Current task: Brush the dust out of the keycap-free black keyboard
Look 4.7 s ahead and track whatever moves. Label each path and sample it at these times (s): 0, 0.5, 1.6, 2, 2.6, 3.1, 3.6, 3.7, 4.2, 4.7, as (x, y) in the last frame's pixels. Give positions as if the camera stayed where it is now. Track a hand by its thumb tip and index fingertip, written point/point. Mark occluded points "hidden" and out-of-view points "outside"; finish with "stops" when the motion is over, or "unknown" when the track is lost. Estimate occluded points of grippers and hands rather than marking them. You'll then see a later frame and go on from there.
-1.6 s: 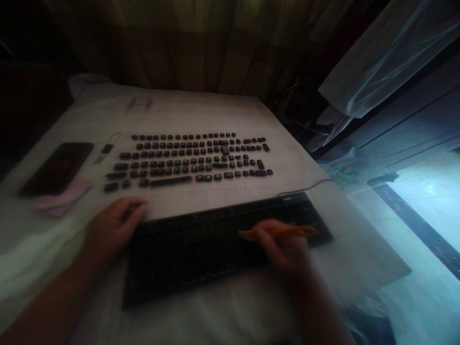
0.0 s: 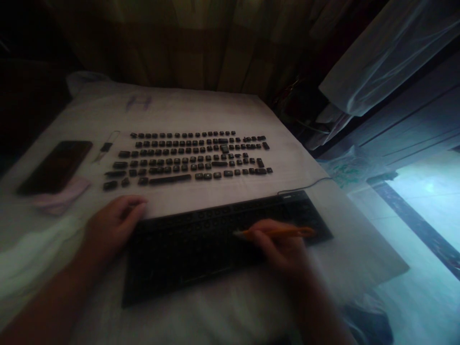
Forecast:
orange-handled brush: (275, 233) (286, 231) (276, 231) (282, 232) (278, 230) (277, 233) (279, 233) (282, 233) (278, 230) (278, 231)
right hand: (254, 232)/(246, 237) (266, 226)/(260, 232) (256, 231)/(251, 236) (262, 229)/(255, 235) (258, 229)/(252, 233) (257, 232)/(250, 236) (258, 231)/(250, 235) (261, 230)/(254, 235) (259, 227)/(252, 232) (259, 228)/(252, 231)

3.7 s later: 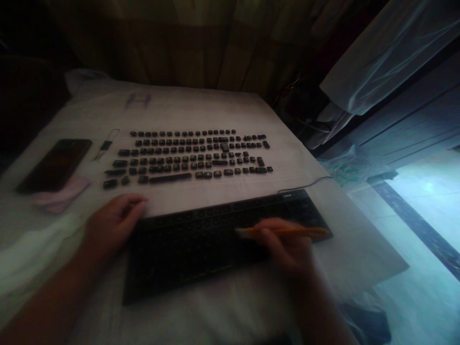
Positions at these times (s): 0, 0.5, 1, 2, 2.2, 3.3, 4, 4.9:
orange-handled brush: (282, 232) (279, 228) (278, 230) (287, 226) (290, 225) (295, 235) (292, 236) (287, 235)
right hand: (261, 229)/(254, 234) (259, 226)/(252, 231) (259, 226)/(252, 230) (267, 219)/(259, 220) (271, 217)/(263, 219) (275, 226)/(268, 228) (274, 227)/(267, 231) (266, 227)/(260, 232)

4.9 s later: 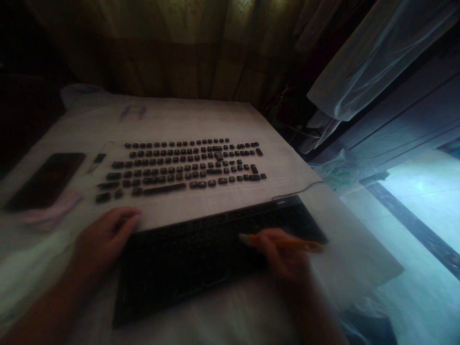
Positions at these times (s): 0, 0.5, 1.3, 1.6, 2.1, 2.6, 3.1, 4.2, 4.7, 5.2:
orange-handled brush: (281, 243) (292, 244) (281, 242) (296, 241) (284, 241) (284, 243) (288, 241) (299, 250) (288, 254) (292, 247)
left hand: (135, 216)/(137, 216) (135, 216)/(136, 216) (135, 216)/(136, 216) (135, 216)/(135, 215) (135, 216)/(136, 216) (135, 215)/(136, 215) (133, 216)/(135, 215) (132, 213)/(135, 213) (128, 226)/(134, 222) (124, 232)/(132, 226)
right hand: (261, 236)/(255, 241) (274, 235)/(267, 239) (263, 237)/(256, 240) (278, 233)/(271, 237) (266, 234)/(259, 240) (265, 236)/(258, 237) (272, 233)/(264, 240) (283, 243)/(276, 240) (274, 247)/(267, 244) (279, 243)/(271, 241)

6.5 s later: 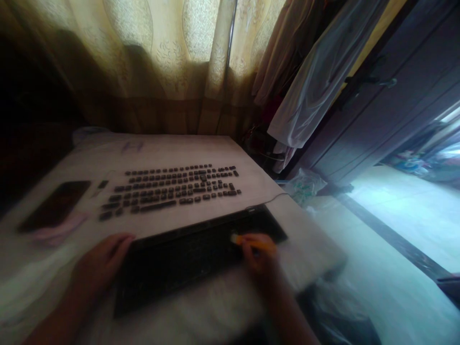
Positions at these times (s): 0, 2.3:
orange-handled brush: (254, 244) (268, 241)
right hand: (246, 240)/(240, 241) (257, 236)/(252, 233)

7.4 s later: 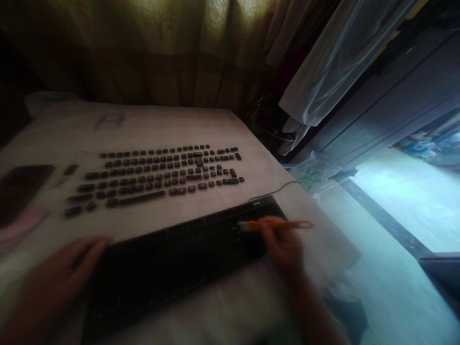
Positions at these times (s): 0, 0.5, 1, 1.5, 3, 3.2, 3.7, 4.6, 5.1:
orange-handled brush: (275, 225) (266, 233) (271, 230) (266, 234) (269, 233) (266, 234) (271, 233) (270, 252) (264, 256)
right hand: (263, 224)/(259, 225) (256, 229)/(250, 230) (259, 228)/(253, 228) (256, 231)/(249, 231) (258, 230)/(250, 231) (255, 232)/(249, 233) (260, 229)/(254, 229) (258, 245)/(251, 247) (251, 250)/(243, 252)

